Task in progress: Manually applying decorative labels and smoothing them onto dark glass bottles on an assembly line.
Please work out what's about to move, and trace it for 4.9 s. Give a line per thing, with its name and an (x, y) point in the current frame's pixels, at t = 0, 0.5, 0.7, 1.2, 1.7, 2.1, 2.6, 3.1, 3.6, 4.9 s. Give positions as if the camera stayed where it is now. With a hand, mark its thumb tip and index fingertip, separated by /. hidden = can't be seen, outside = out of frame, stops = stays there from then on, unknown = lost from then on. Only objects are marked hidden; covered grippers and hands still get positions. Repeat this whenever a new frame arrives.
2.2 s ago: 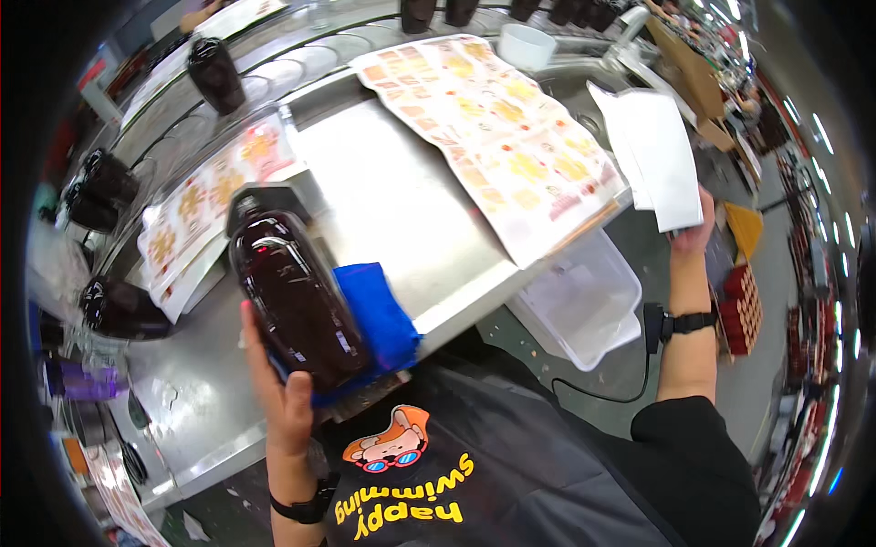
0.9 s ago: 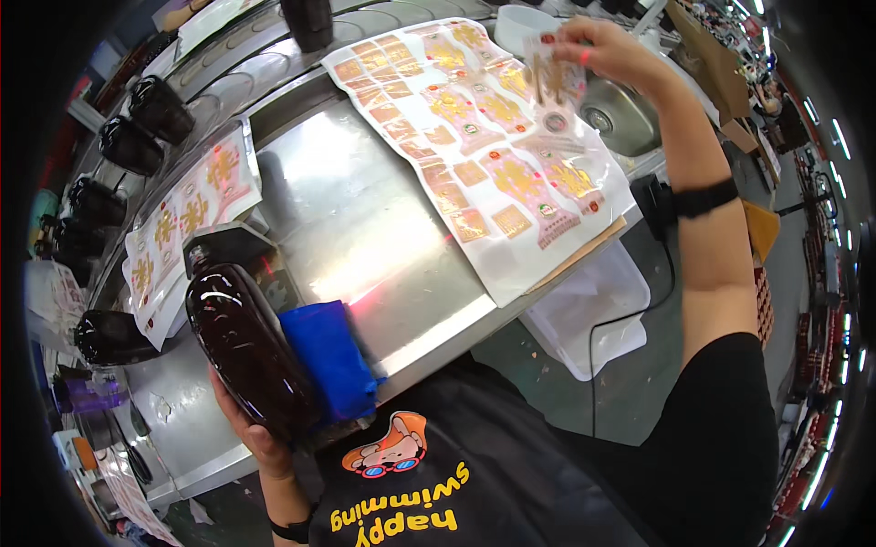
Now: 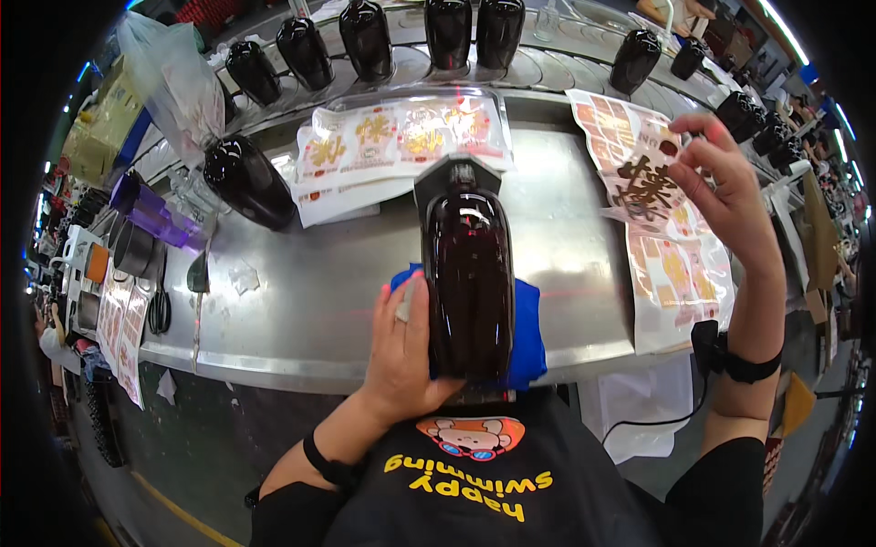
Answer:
dark glass bottle: (469, 280) (466, 280) (482, 304) (482, 304) (482, 304) (482, 304) (482, 304) (486, 276) (479, 280) (466, 294)
clear decal with gold character: (646, 178) (521, 235) (553, 218) (576, 204) (483, 166) (531, 265) (577, 309) (556, 361) (529, 299) (654, 181)
clear decal with gold character: (643, 205) (514, 298) (558, 271) (581, 259) (696, 251) (683, 211) hidden hidden hidden hidden
green plastic squeegee: hidden hidden hidden hidden hidden hidden (643, 276) (626, 307) (586, 249) hidden
left hand: (466, 368)/(419, 280) (465, 370)/(418, 274) (453, 317)/(410, 208) (559, 188)/(554, 186) (403, 148)/(416, 112) (500, 229)/(511, 197) (563, 308)/(599, 206) (476, 401)/(472, 302) (526, 345)/(446, 241) (470, 315)/(428, 241)
right hand: (675, 170)/(685, 172) (541, 191)/(564, 187) (584, 196)/(587, 173) (575, 266)/(580, 234) (708, 223)/(702, 233) (678, 224)/(695, 225) (645, 284)/(599, 238) (590, 359)/(614, 333) (539, 264)/(555, 255) (661, 167)/(663, 160)

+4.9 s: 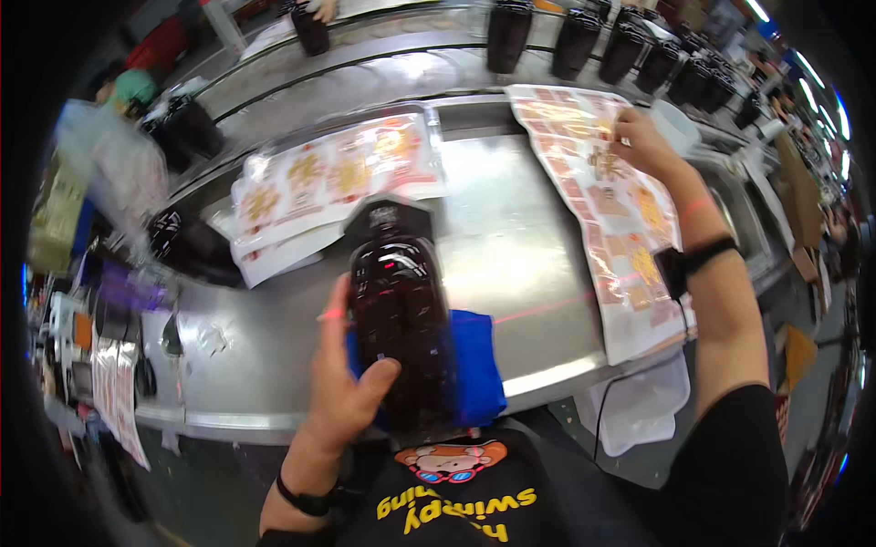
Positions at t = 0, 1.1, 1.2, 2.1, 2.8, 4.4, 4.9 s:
clear decal with gold character: (606, 164) (407, 320) (408, 320) (408, 323) (405, 327) (408, 324) (408, 320)
left hand: (392, 359)/(349, 283) (431, 389)/(403, 324) (426, 387)/(401, 322) (398, 356)/(382, 300) (399, 343)/(379, 285) (397, 345)/(370, 278) (358, 298)/(354, 252)
right hand: (612, 148)/(613, 140) (413, 263)/(433, 248) (411, 263)/(434, 248) (411, 270)/(433, 254) (437, 324)/(416, 273) (435, 334)/(427, 264) (414, 270)/(431, 218)

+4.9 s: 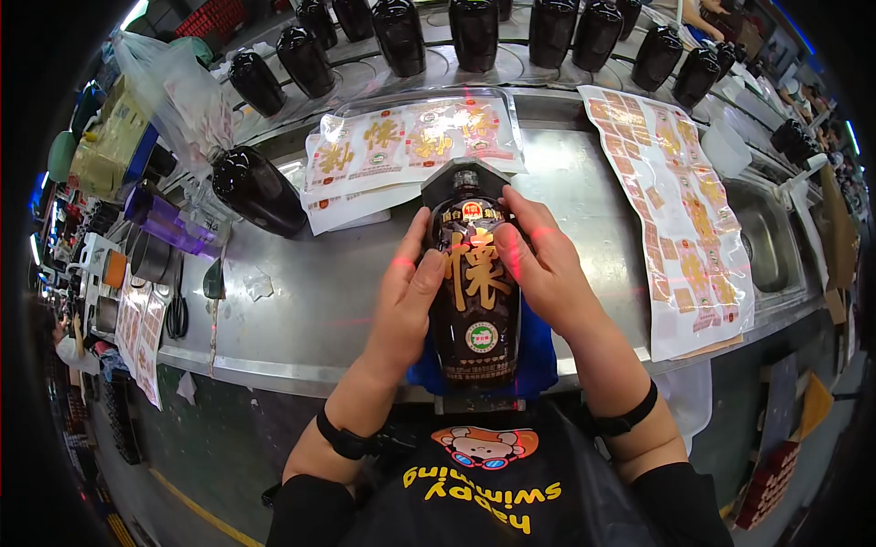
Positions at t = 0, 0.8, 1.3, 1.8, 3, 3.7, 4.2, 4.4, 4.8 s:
green plastic squeegee: hidden hidden hidden hidden (533, 291) (533, 294) (547, 242) (553, 218) (501, 214)
left hand: (436, 251)/(429, 213) (446, 237)/(440, 212) (435, 231)/(441, 209) (453, 232)/(450, 208) (462, 343)/(415, 235) (462, 336)/(418, 232) (436, 208)/(453, 189) (454, 207)/(462, 195) (445, 201)/(466, 194)
right hand: (492, 233)/(508, 191) (486, 228)/(496, 197) (483, 231)/(497, 196) (477, 237)/(497, 195) (495, 336)/(516, 226) (504, 339)/(516, 231) (496, 229)/(496, 203) (538, 214)/(533, 165) (534, 257)/(491, 211)

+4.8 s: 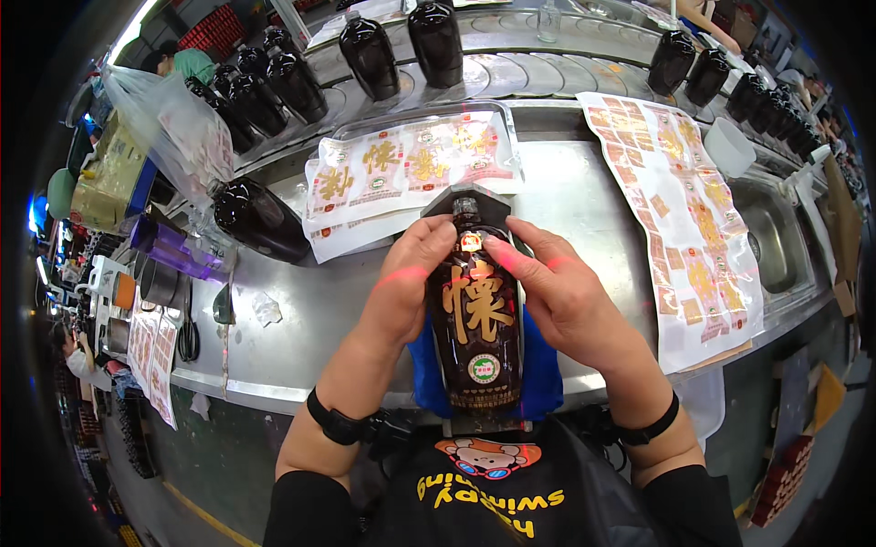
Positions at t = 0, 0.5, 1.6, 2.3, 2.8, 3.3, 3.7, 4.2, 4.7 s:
green plastic squeegee: (501, 239) (532, 252) (534, 221) (495, 404) (491, 412) (540, 327) (539, 304) (554, 308) (551, 309)
left hand: (445, 229)/(466, 218) (447, 239)/(467, 220) (459, 276)/(473, 214) (417, 350)/(392, 277) (461, 370)/(418, 284) (475, 409)/(432, 299) (464, 377)/(460, 284) (495, 373)/(513, 302) (476, 325)/(491, 258)
right hand: (537, 280)/(490, 238) (544, 287)/(502, 246) (524, 210)/(516, 194) (520, 414)/(517, 393) (523, 421)/(511, 419) (536, 303)/(535, 301) (547, 284)/(538, 286) (564, 293)/(555, 291) (557, 294)/(550, 292)

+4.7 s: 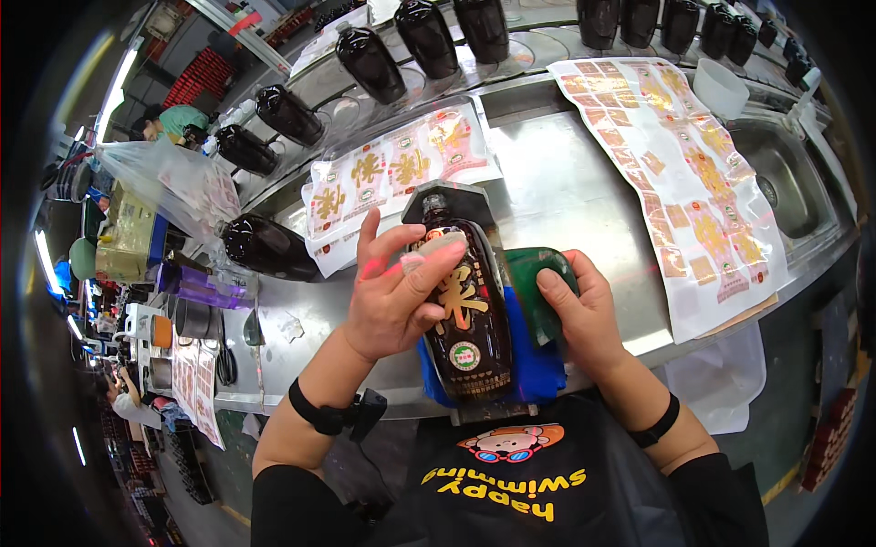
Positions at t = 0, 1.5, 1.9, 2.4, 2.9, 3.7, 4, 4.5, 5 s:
dark glass bottle: (458, 309) (464, 306) (481, 295) (480, 294) (469, 296) (473, 296) (476, 294) (465, 309) (494, 305)
clear decal with gold character: (458, 309) (470, 302) (487, 289) (487, 281) (474, 285) (495, 279) (496, 277) (473, 305) (508, 294)
green plastic squeegee: (541, 289) (474, 196) (422, 249) (490, 322) (512, 398) (478, 381) (476, 405) (513, 276) (557, 260)
left hand: (452, 315)/(463, 248) (457, 323)/(408, 249) (491, 384)/(427, 316) (489, 382)/(428, 318) (475, 386)/(426, 315) (495, 377)/(428, 315) (498, 379)/(429, 320) (471, 362)/(437, 272) (493, 321)/(504, 249)
right hand: (542, 273)/(539, 272) (479, 210)/(477, 189) (441, 268)/(430, 246) (507, 337)/(486, 320) (524, 408)/(519, 384) (520, 389)/(484, 384) (512, 421)/(483, 414) (513, 265)/(512, 267) (566, 254)/(554, 247)

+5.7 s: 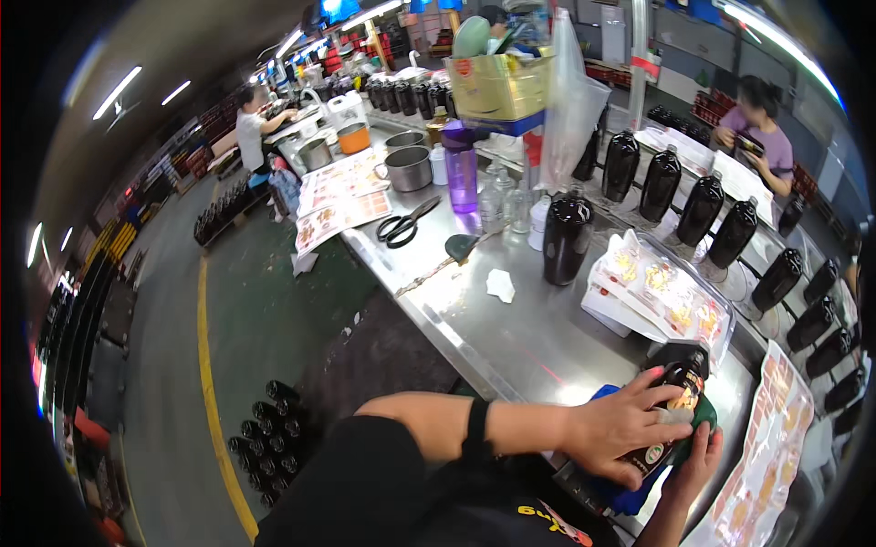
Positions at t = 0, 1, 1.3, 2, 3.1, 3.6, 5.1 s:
clear decal with gold character: (662, 427) (659, 416) (669, 410) (659, 414) (661, 421) (651, 414) (663, 411)
green plastic squeegee: (699, 421) (672, 437) (669, 438) (668, 439) (706, 363) (665, 430) (623, 474)
left hand: (629, 489)/(688, 427) (648, 430)/(682, 395) (671, 404)/(693, 377) (686, 409)/(693, 390) (603, 476)/(645, 409) (601, 470)/(627, 390) (583, 482)/(624, 449)
right hand: (712, 429)/(708, 422) (684, 428)/(678, 421) (680, 428)/(673, 426) (678, 430)/(672, 428) (696, 375)/(698, 363) (658, 454)/(670, 431) (624, 500)/(638, 482)

